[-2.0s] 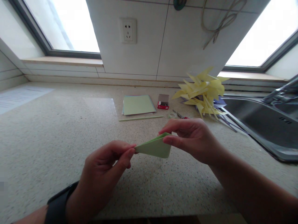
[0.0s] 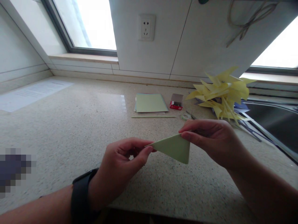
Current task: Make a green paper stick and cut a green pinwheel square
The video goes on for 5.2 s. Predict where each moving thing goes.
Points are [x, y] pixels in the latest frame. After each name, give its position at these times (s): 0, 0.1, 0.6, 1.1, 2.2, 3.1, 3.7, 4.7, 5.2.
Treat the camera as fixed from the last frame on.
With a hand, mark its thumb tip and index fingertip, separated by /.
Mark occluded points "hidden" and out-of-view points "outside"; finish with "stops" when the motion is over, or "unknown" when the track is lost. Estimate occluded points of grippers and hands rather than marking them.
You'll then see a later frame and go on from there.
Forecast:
folded green paper triangle: [175, 147] [175, 147] [174, 143] [172, 140] [165, 134] [160, 128] [160, 128] [163, 137] [165, 153]
left hand: [151, 149]/[155, 145] [150, 148]/[154, 145] [150, 146]/[153, 145] [149, 140]/[148, 143] [145, 133]/[144, 136] [143, 131]/[141, 132] [142, 131]/[140, 132] [148, 142]/[146, 134] [158, 166]/[167, 152]
right hand: [179, 135]/[179, 134] [179, 135]/[179, 134] [181, 131]/[178, 134] [178, 131]/[176, 137] [172, 133]/[174, 142] [172, 142]/[172, 140] [175, 143]/[172, 140] [183, 143]/[179, 139] [180, 146]/[176, 147]

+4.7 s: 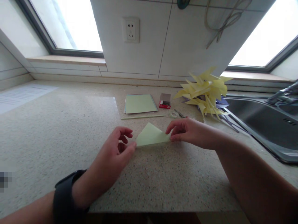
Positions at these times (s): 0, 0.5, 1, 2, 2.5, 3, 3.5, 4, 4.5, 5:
folded green paper triangle: [151, 136] [154, 151] [153, 151] [150, 155] [153, 152] [152, 154] [146, 154] [145, 159] [144, 166] [157, 139]
left hand: [136, 142]/[134, 134] [146, 164]/[155, 150] [148, 170]/[155, 152] [149, 171]/[149, 158] [147, 172]/[149, 157] [147, 166]/[148, 159] [142, 148]/[142, 142] [141, 147]/[143, 157] [141, 152]/[137, 169] [132, 134]/[141, 143]
right hand: [170, 140]/[166, 137] [168, 143]/[165, 144] [169, 141]/[169, 142] [157, 155]/[154, 150] [171, 149]/[169, 153] [166, 145]/[174, 148] [161, 141]/[163, 138] [151, 148]/[154, 149] [153, 152]/[160, 155] [168, 127]/[173, 136]

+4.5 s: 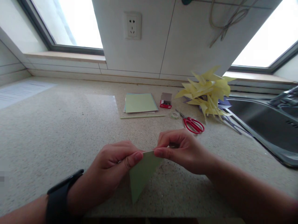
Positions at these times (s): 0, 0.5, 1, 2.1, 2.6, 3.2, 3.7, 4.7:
folded green paper triangle: [143, 169] [158, 141] [153, 142] [155, 151] [155, 140] [157, 158] stops
left hand: [140, 154]/[136, 172] [131, 134]/[141, 144] [134, 147]/[141, 144] [154, 193]/[157, 167] [162, 206]/[156, 178] [161, 210]/[160, 177] [160, 209]/[164, 179] [156, 209]/[174, 187]
right hand: [153, 154]/[161, 157] [170, 129]/[175, 137] [170, 141]/[170, 139] [161, 167]/[161, 172] [150, 177]/[138, 158] [159, 154]/[149, 144] [163, 146]/[155, 137] [162, 151]/[151, 140]

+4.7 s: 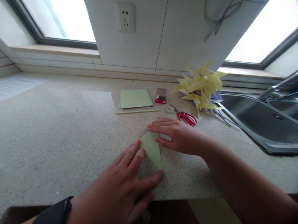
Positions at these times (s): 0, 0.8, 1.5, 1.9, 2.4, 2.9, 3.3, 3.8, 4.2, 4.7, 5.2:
folded green paper triangle: [152, 148] [152, 148] [154, 148] [155, 144] [156, 148] [153, 140] [155, 136] [149, 126] [146, 131] [139, 124] [132, 113]
red-handled scissors: [183, 116] [183, 116] [183, 116] [183, 116] [183, 116] [183, 116] [183, 116] [187, 114] [186, 110] [183, 116] [194, 118]
left hand: [148, 193]/[165, 174] [153, 196]/[166, 176] [146, 181]/[155, 149] [133, 149]/[149, 131] [150, 143]/[166, 127] [147, 136]/[154, 131] [148, 134]/[153, 129] [147, 129]/[148, 131] [150, 135]/[151, 140] [144, 122]/[145, 132] [123, 98]/[139, 115]
right hand: [155, 143]/[146, 133] [156, 143]/[146, 135] [155, 139]/[151, 133] [156, 125]/[153, 123] [159, 124]/[156, 119] [155, 126]/[153, 117] [154, 128]/[151, 117] [161, 121]/[157, 118] [154, 126]/[157, 128] [184, 116]/[187, 118] [194, 123]/[200, 125]

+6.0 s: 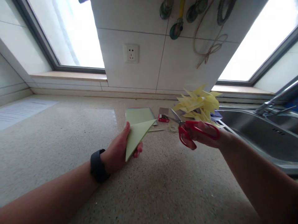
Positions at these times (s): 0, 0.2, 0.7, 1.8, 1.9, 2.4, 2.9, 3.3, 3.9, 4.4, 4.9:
folded green paper triangle: [137, 134] [135, 135] [138, 138] [146, 145] [145, 145] [145, 147] [147, 150] [147, 150] [147, 146] stops
red-handled scissors: [189, 129] [182, 139] [182, 145] [188, 147] [188, 148] [191, 152] [191, 154] [191, 153] [199, 152] [198, 151] [198, 149]
left hand: [129, 122]/[144, 136] [129, 121]/[145, 135] [132, 124]/[146, 139] [148, 142]/[155, 142] [147, 143]/[154, 146] [148, 145]/[152, 152] [149, 150]/[155, 157] [150, 151]/[156, 160] [150, 148]/[155, 153] stops
right hand: [197, 124]/[190, 139] [196, 128]/[182, 148] [196, 137]/[181, 157] [200, 136]/[187, 157] [200, 138]/[187, 159] [207, 141]/[191, 163] [208, 143]/[195, 166] [209, 147]/[203, 169] [223, 155]/[202, 159] [218, 154]/[203, 159] [218, 151]/[202, 159]

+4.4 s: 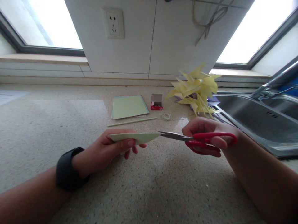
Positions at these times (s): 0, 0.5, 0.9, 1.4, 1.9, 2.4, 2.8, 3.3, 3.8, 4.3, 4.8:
folded green paper triangle: [132, 138] [132, 137] [132, 138] [132, 137] [132, 139] [135, 145] [135, 145] [136, 145] [137, 146] [139, 147] [141, 148]
red-handled scissors: [195, 139] [194, 138] [195, 139] [195, 140] [195, 140] [193, 147] [191, 146] [191, 146] [188, 146] [187, 148] [186, 150]
left hand: [135, 141]/[144, 145] [135, 141]/[144, 145] [135, 140]/[145, 146] [134, 141]/[145, 144] [134, 141]/[142, 146] [139, 147]/[145, 158] [138, 148]/[144, 158] [139, 148]/[145, 156] [140, 149]/[146, 158] [141, 151]/[147, 159] [143, 152]/[150, 160]
right hand: [222, 143]/[201, 149] [221, 140]/[199, 149] [224, 141]/[202, 151] [220, 142]/[204, 149] [227, 145]/[200, 151] [224, 148]/[199, 158] [215, 149]/[199, 157] [211, 149]/[198, 155] [211, 152]/[197, 156] [210, 153]/[195, 155] [214, 157]/[193, 158]

